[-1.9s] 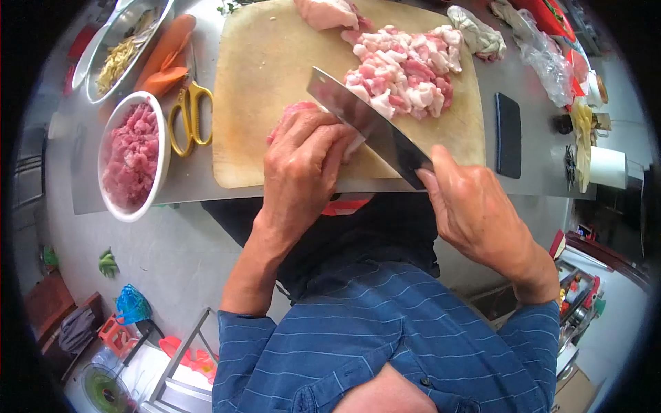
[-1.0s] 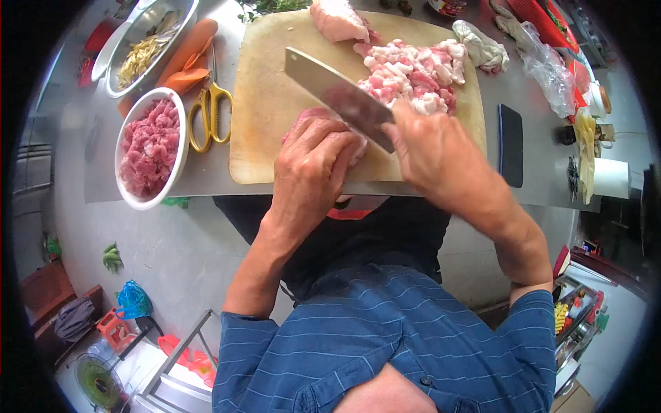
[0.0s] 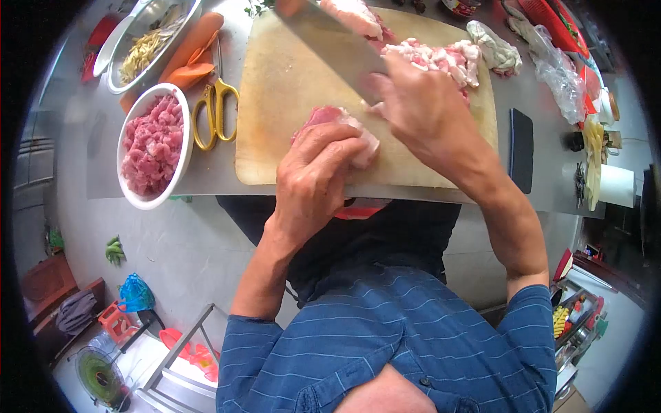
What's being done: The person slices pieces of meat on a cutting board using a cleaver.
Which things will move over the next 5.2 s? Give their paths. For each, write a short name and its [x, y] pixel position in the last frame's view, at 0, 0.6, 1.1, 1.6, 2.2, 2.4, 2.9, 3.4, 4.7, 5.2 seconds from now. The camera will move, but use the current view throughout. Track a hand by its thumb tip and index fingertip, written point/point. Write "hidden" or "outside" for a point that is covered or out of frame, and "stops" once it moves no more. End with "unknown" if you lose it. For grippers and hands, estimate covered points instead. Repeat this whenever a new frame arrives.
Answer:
steel cleaver: [333, 46] [362, 107] [390, 134] [342, 92] [337, 85] [381, 130] [339, 86] [327, 73] [404, 129] [393, 123]
small slab of fatty pork: [339, 134] [344, 135] [341, 134] [344, 135] [344, 135] [343, 136] [344, 135] [344, 134] [355, 137] [353, 137]
right hand: [379, 86]/[387, 81] [418, 158]/[424, 141] [443, 190]/[454, 188] [391, 139]/[402, 129] [382, 136]/[396, 124] [429, 187]/[441, 175] [391, 146]/[397, 131] [376, 128]/[386, 115] [448, 194]/[461, 187] [442, 184]/[453, 175]

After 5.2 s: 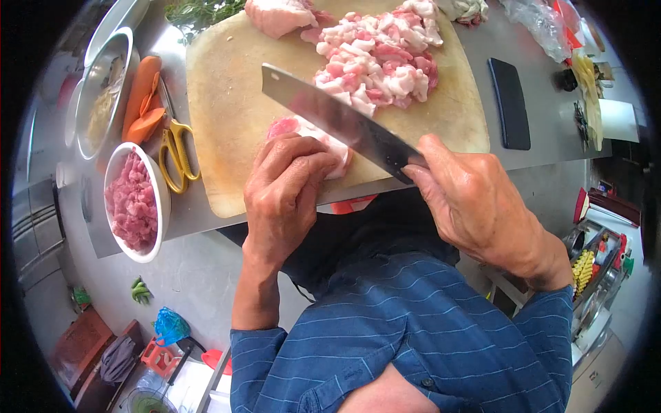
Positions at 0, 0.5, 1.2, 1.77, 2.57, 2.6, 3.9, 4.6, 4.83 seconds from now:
steel cleaver: [343, 120] [347, 122] [327, 123] [315, 125] [332, 118] [338, 120] [318, 92] [346, 92] [329, 101]
small slab of fatty pork: [309, 145] [309, 145] [307, 146] [307, 148] [305, 147] [305, 147] [310, 150] [312, 175] [292, 141]
left hand: [326, 166]/[331, 157] [326, 166]/[330, 158] [323, 166]/[330, 158] [323, 165]/[330, 157] [323, 169]/[324, 156] [327, 171]/[328, 157] [293, 151]/[276, 142] [305, 153]/[293, 128] [249, 132]/[248, 113]
right hand: [416, 173]/[427, 161] [417, 173]/[430, 164] [400, 172]/[409, 158] [391, 173]/[401, 159] [404, 157]/[418, 145] [408, 162]/[422, 150] [387, 124]/[394, 111] [412, 131]/[417, 113] [398, 134]/[404, 123]

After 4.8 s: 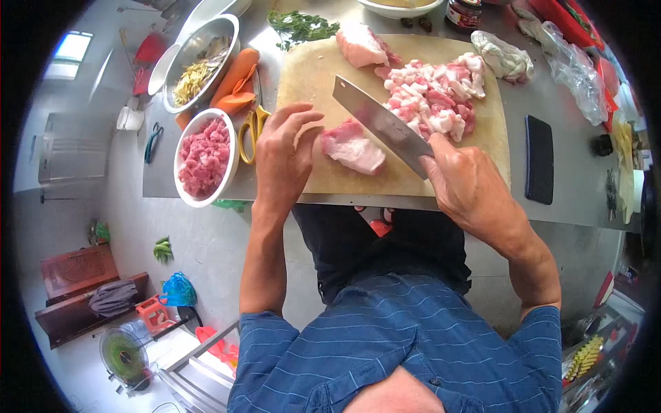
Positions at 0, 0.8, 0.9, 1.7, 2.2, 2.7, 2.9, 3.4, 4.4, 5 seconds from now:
steel cleaver: [385, 124] [366, 101] [416, 151] [370, 118] [349, 105] [374, 117] [383, 122] [388, 126] [323, 104] [353, 86]
small slab of fatty pork: [352, 148] [356, 150] [357, 151] [357, 151] [358, 151] [367, 153] stops
left hand: [322, 131]/[325, 117] [342, 141]/[349, 129] [338, 148]/[343, 136] [344, 144]/[351, 133] [346, 141]/[350, 130] [352, 141]/[350, 130] [353, 141]/[350, 134] stops
right hand: [430, 159]/[437, 152] [428, 146]/[436, 137] [432, 161]/[439, 153] [407, 122]/[422, 118] [407, 139]/[409, 128] [413, 144]/[407, 133] [435, 154]/[427, 134] [436, 156]/[436, 139] [381, 119]/[364, 93] [395, 105]/[387, 84]

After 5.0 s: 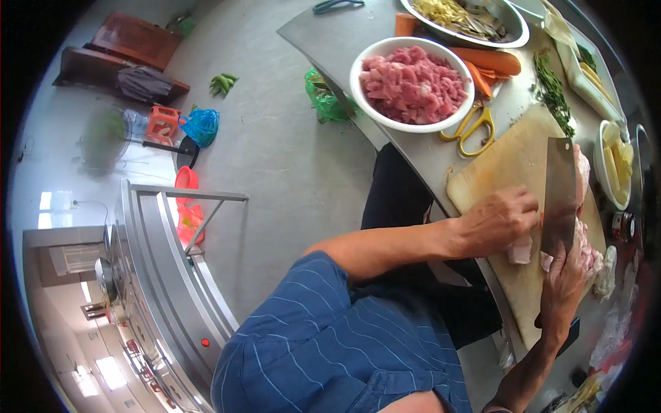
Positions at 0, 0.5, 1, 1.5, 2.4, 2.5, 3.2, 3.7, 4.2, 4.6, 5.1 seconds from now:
steel cleaver: [559, 196] [551, 211] [541, 213] [540, 198] [540, 209] [540, 212] [530, 177] [554, 217] [540, 221] [535, 202] [541, 237]
left hand: [526, 230]/[529, 224] [518, 223]/[532, 219] [519, 222]/[533, 218] [519, 223]/[532, 223] [521, 218]/[529, 217] [521, 217]/[529, 217] [520, 219]/[528, 220] [522, 217]/[529, 214] [518, 218]/[526, 218] [519, 219]/[526, 219] [514, 222]/[517, 219]
right hand: [565, 244]/[571, 223] [552, 269]/[559, 265] [541, 272]/[551, 267] [546, 263]/[554, 252] [545, 270]/[552, 264] [545, 274]/[552, 266] [528, 255]/[542, 228] [555, 280]/[563, 275] [547, 280]/[554, 276] [544, 267]/[550, 252] [550, 291]/[557, 273]

